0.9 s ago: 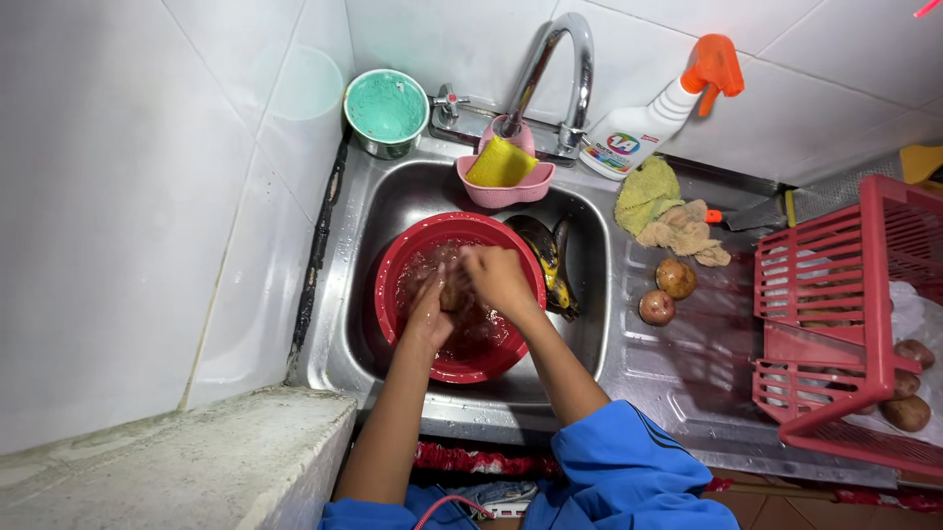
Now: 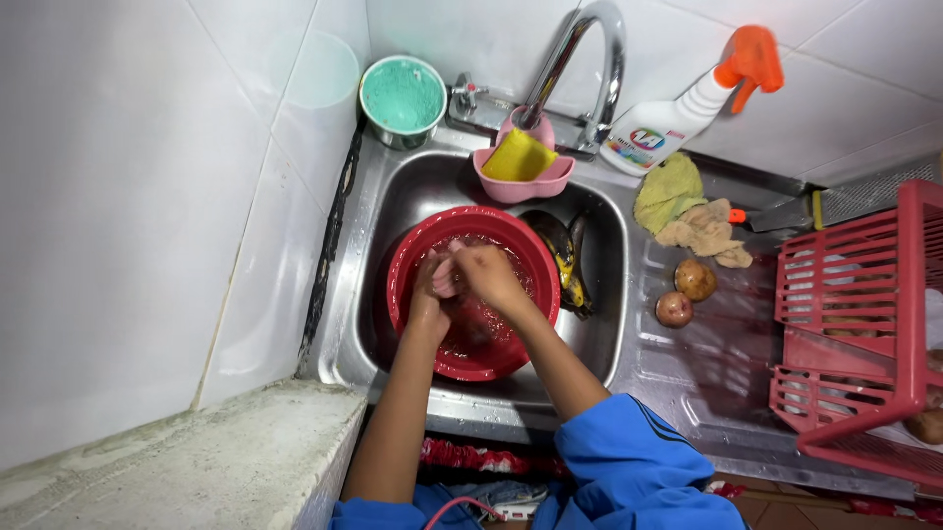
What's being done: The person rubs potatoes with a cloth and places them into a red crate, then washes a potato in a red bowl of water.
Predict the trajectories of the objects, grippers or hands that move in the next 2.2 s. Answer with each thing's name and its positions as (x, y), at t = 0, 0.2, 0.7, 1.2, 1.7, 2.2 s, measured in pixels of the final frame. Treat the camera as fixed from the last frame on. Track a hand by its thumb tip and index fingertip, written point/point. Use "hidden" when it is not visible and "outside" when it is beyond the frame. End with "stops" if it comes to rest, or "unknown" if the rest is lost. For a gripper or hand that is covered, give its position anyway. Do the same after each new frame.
light brown potato: (453, 282) (451, 281) (449, 274) (473, 284) (497, 293) (659, 278)
left hand: (434, 245)/(445, 267) (444, 245)/(448, 251) (436, 252)/(432, 256) (458, 260)/(453, 272) (488, 271)/(494, 268) (448, 320)/(452, 302)
right hand: (442, 244)/(439, 274) (445, 250)/(450, 269) (491, 293)/(476, 299) (445, 261)/(448, 286) (494, 315)/(493, 270) (638, 290)/(666, 260)

